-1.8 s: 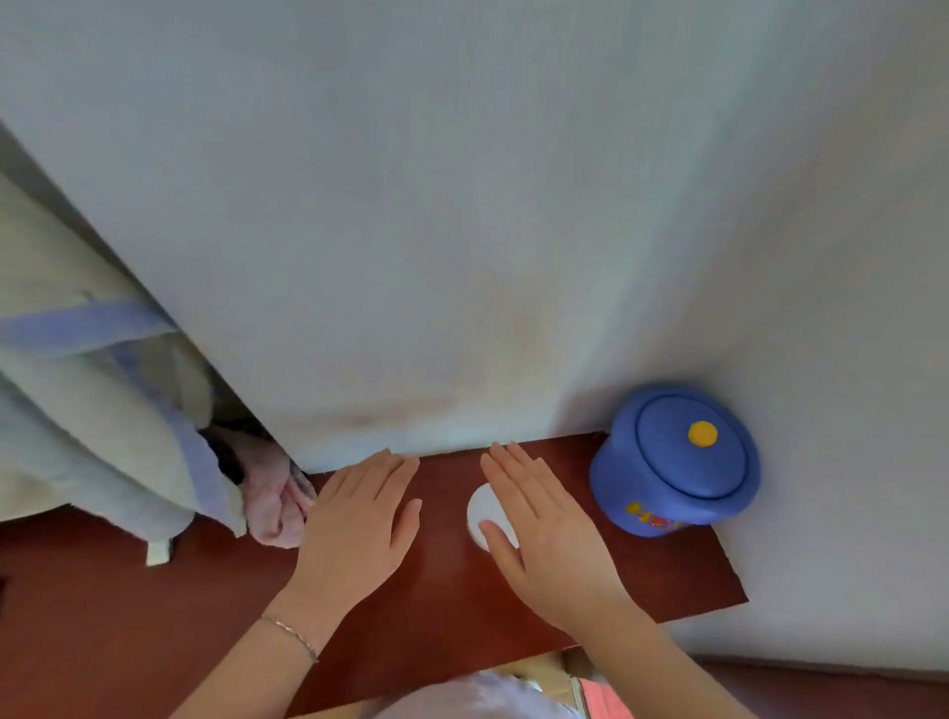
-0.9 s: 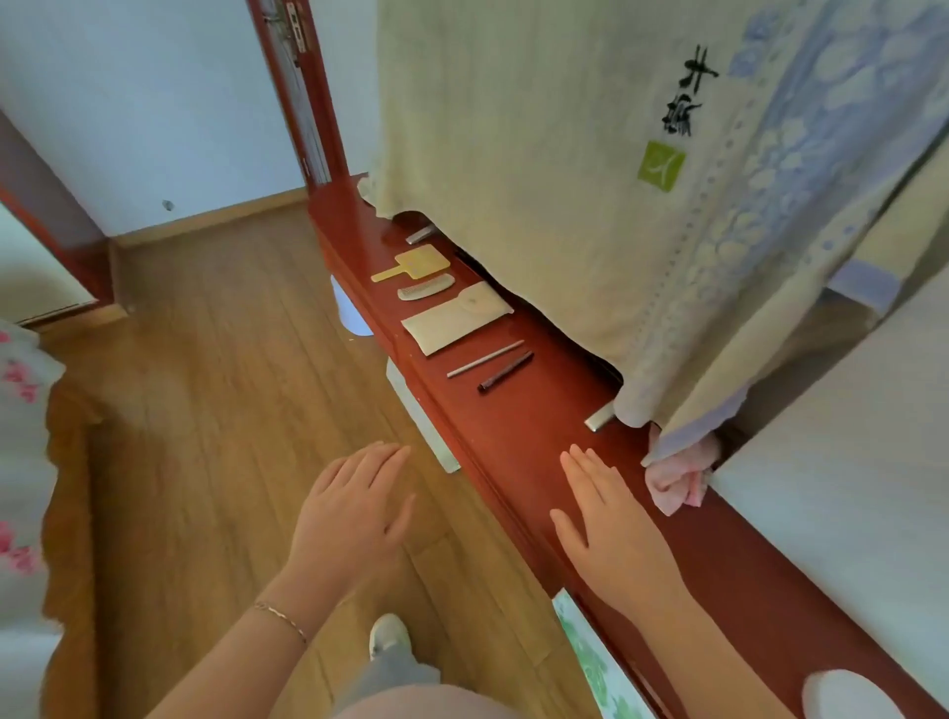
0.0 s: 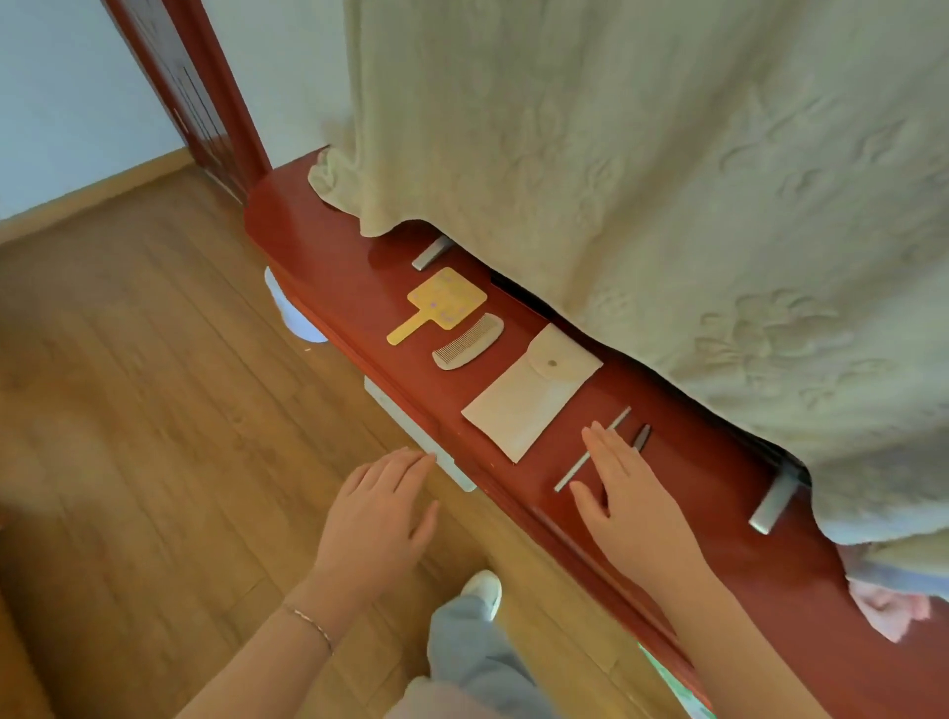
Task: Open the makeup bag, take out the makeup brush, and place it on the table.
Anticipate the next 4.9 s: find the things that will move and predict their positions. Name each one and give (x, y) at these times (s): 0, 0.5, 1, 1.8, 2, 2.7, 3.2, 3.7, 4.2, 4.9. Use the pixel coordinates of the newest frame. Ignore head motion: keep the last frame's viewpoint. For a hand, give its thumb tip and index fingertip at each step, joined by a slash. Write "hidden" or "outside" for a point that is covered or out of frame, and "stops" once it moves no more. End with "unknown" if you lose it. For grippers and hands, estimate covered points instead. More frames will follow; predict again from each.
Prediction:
cream makeup pouch: (532, 391) (532, 391) (536, 396) (508, 393) (498, 388) (475, 368) (434, 353) (462, 368) (467, 375) (461, 378)
makeup brush in clear sleeve: hidden hidden hidden hidden hidden (561, 365) (554, 407) (546, 400) stops
makeup brush in clear sleeve: hidden hidden hidden hidden hidden hidden hidden hidden (548, 365) (575, 434)
left hand: (434, 503)/(431, 471) (517, 397)/(515, 360) (538, 419)/(531, 354) (501, 406)/(543, 352) (497, 389)/(542, 338) (484, 374)/(528, 323) (441, 352)/(466, 307) (464, 369)/(490, 326) (469, 380)/(499, 329) (464, 380)/(487, 333)
right hand: (572, 479)/(581, 420) (558, 388)/(570, 349) (564, 424)/(554, 371) (651, 344)/(658, 324) (658, 362)/(655, 344) (577, 355)/(577, 351) (605, 368)/(604, 370) (587, 340)/(586, 357) (565, 345)/(572, 348) (620, 371)/(643, 381)

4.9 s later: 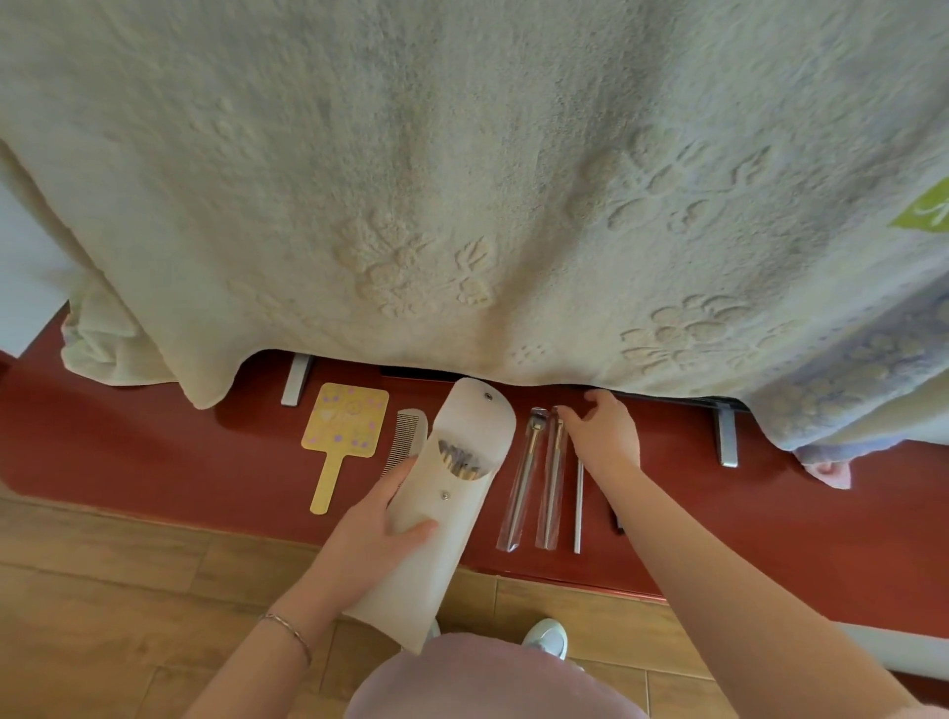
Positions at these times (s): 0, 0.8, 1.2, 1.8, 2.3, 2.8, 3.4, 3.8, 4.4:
cream makeup pouch: (434, 522) (434, 526) (442, 523) (443, 522) (458, 514) (467, 468) (490, 463) stops
thin silver makeup pencil: (578, 497) (578, 497) (578, 497) (578, 497) (578, 497) (578, 497) (578, 497) (594, 480) (600, 447)
left hand: (440, 523)/(429, 452) (442, 485)/(432, 436) (454, 484)/(439, 442) (461, 453)/(463, 451) (474, 457)/(471, 447) (480, 423)/(463, 407) (491, 433)/(454, 380) (497, 481)/(488, 425) (568, 413)/(579, 417)
right hand: (562, 403)/(580, 396) (473, 445)/(463, 419) (476, 478)/(462, 459) (474, 477)/(447, 449) (484, 474)/(461, 444) (528, 473)/(509, 445) (582, 481)/(591, 487) (583, 491)/(588, 498) (585, 473)/(583, 483)

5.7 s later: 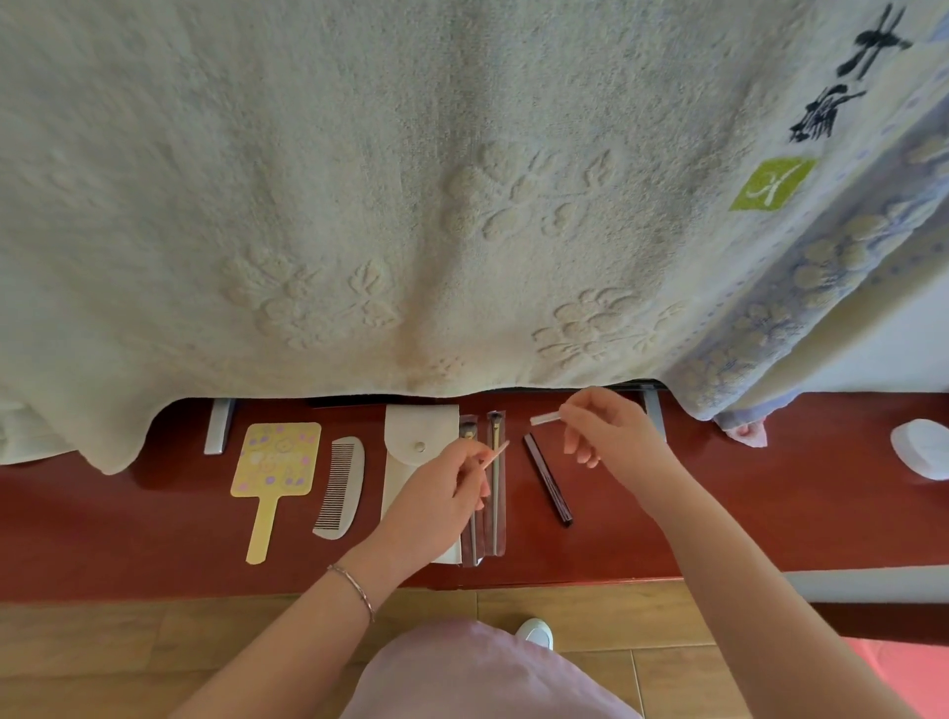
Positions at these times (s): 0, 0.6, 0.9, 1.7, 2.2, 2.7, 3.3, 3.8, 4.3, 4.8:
thin silver makeup pencil: (477, 477) (515, 501) (533, 502) (531, 497) (532, 487) stops
small silver pencil cap: (547, 418) (538, 477) (562, 479) (521, 421) stops
dark makeup pen: (547, 479) (547, 479) (547, 479) (547, 479) (594, 484) (552, 464) (556, 468) (546, 469) (568, 491) (577, 477)
short dark pen cap: hidden hidden hidden hidden hidden hidden hidden hidden (626, 419) (578, 423)
left hand: (484, 464)/(497, 450) (526, 466)/(513, 466) (541, 468)/(531, 466) (551, 504)/(554, 487) (553, 503)/(558, 486) (556, 479)/(567, 477) (559, 468)/(559, 498) (562, 462)/(538, 505) (583, 493)/(572, 496) (595, 485)/(586, 484)
right hand: (560, 408)/(556, 422) (544, 467)/(544, 468) (569, 471)/(571, 471) (531, 423)/(530, 412) (579, 460)/(595, 471) (553, 458)/(542, 474) (562, 463)/(552, 484) (562, 449)/(549, 466) (625, 413)/(616, 432) (569, 420)/(579, 412)

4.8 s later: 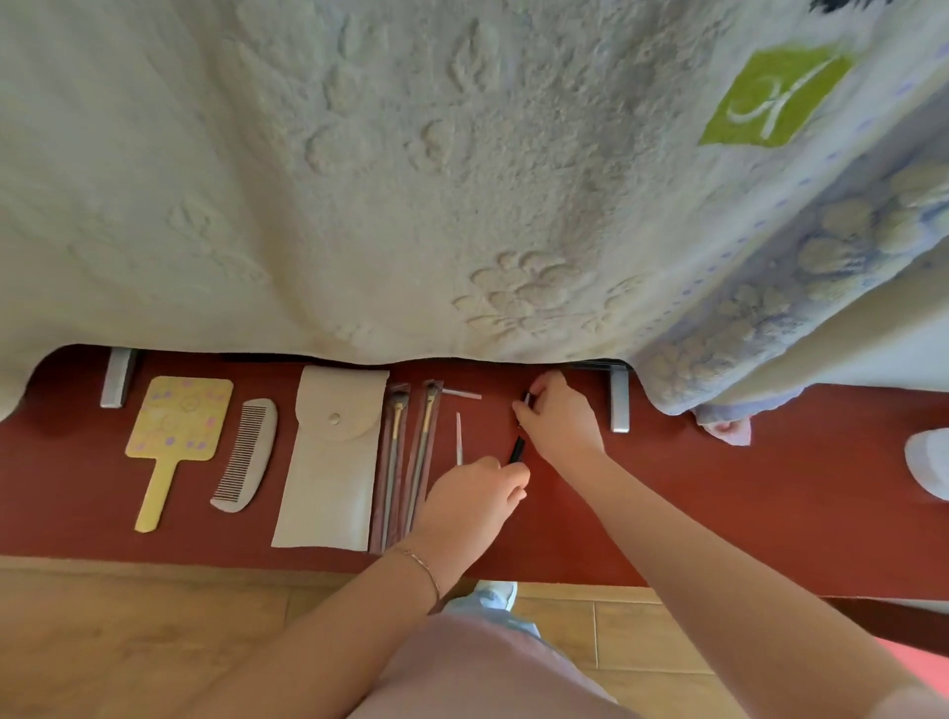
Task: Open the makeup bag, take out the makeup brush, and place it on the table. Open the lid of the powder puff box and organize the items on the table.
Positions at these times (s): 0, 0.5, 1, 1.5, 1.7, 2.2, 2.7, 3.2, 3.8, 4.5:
dark makeup pen: (510, 467) (499, 489) (465, 486) stops
round white powder puff box: (930, 463) (930, 463) (930, 463) (930, 463) (930, 463) (930, 463) (930, 463) (930, 463) outside (904, 516)
left hand: (529, 478)/(522, 474) (528, 474)/(516, 462) (525, 504)/(525, 484) (680, 618)/(680, 570) (757, 620)/(752, 578) (895, 616)/(898, 575) (916, 501)/(910, 463) (936, 496)/(911, 459) outside (928, 460)/outside
right hand: (518, 396)/(534, 387) (502, 395)/(526, 381) (581, 448)/(590, 438) (756, 660)/(807, 628) outside/(918, 697) outside outside (942, 489)/outside outside outside

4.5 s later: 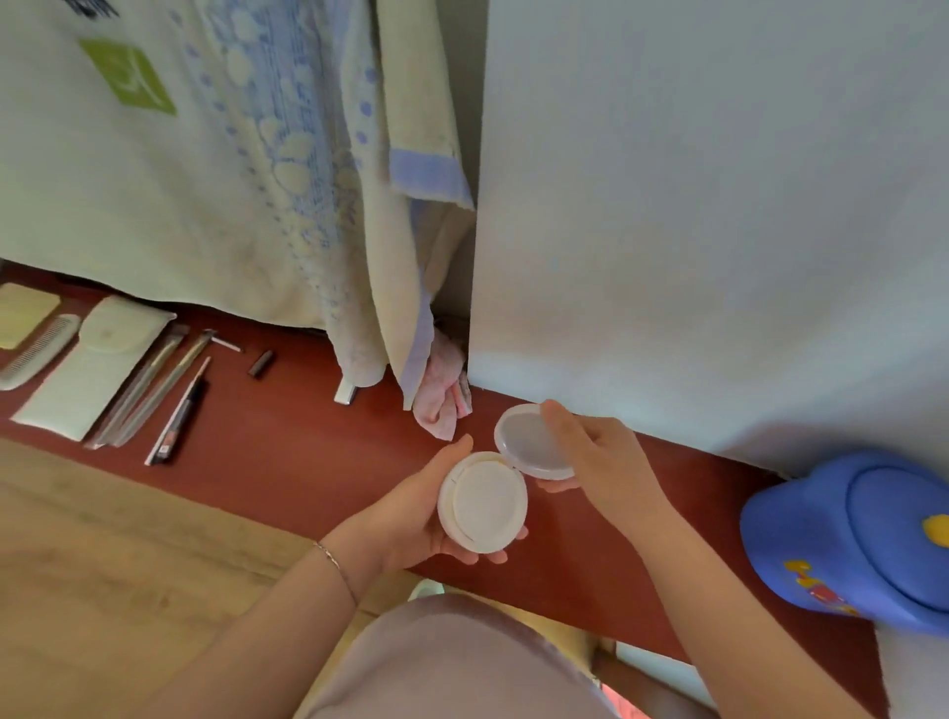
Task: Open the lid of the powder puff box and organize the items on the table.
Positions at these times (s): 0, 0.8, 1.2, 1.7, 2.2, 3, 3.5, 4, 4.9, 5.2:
thin silver makeup pencil: (178, 411) (178, 411) (178, 411) (178, 411) (178, 411) (178, 411) (178, 411) (178, 411) (200, 416) (202, 422)
dark makeup pen: (181, 420) (181, 420) (181, 420) (181, 420) (181, 420) (196, 415) (189, 416) (142, 400) (66, 384) (66, 384)
round white powder puff box: (483, 501) (310, 445) (248, 431) (267, 440) stops
left hand: (472, 438)/(527, 483) (254, 440)/(276, 422) (210, 407)/(219, 425) (233, 426)/(239, 451) (226, 429)/(237, 434) (178, 488)/(202, 451) (202, 496)/(222, 462) (197, 479)/(220, 445) (181, 479)/(200, 443) (181, 487)/(200, 450)
right hand: (539, 404)/(525, 444) (362, 413)/(370, 441) (286, 399)/(285, 432) (305, 403)/(313, 418) (315, 404)/(323, 412) (254, 356)/(256, 336) (268, 368)/(268, 357) (267, 365)/(261, 349) (254, 347)/(244, 337) (239, 351)/(234, 346)

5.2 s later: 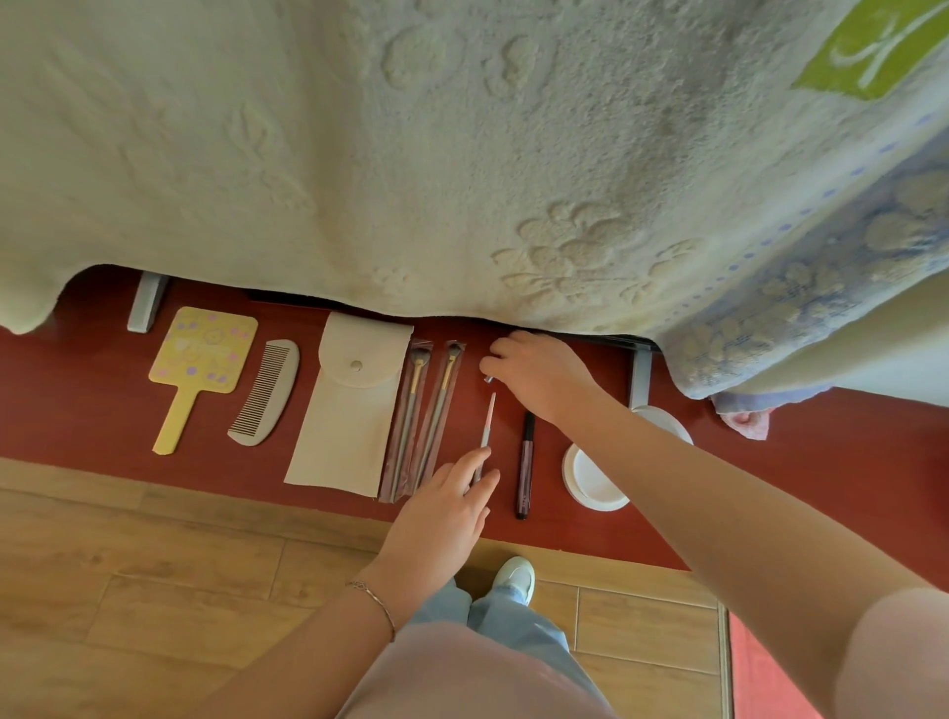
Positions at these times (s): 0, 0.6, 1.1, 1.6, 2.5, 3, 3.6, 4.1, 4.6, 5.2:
makeup brush in clear sleeve: (405, 421) (405, 421) (409, 411) (410, 416) (426, 406) (428, 402) (410, 424) (402, 418) stops
makeup brush in clear sleeve: (437, 414) (437, 414) (444, 404) (455, 410) (459, 410) (459, 418) (450, 417) stops
small silver pencil cap: (489, 377) (500, 373) (502, 361) stops
left hand: (487, 528)/(495, 485) (497, 511)/(498, 471) (425, 494)/(428, 436) (445, 484)/(442, 438) (456, 478)/(436, 423) (437, 466)/(431, 411) (374, 469)/(373, 410) (351, 452)/(340, 404) (276, 437)/(272, 406) (231, 427)/(204, 387)
right hand: (505, 365)/(484, 358) (516, 362)/(488, 346) (538, 396)/(519, 379) (515, 478)/(494, 460) (493, 438)/(471, 408) (474, 441)/(451, 407) (411, 444)/(392, 397) (392, 428)/(381, 385) (301, 463)/(294, 380) (297, 461)/(298, 379)

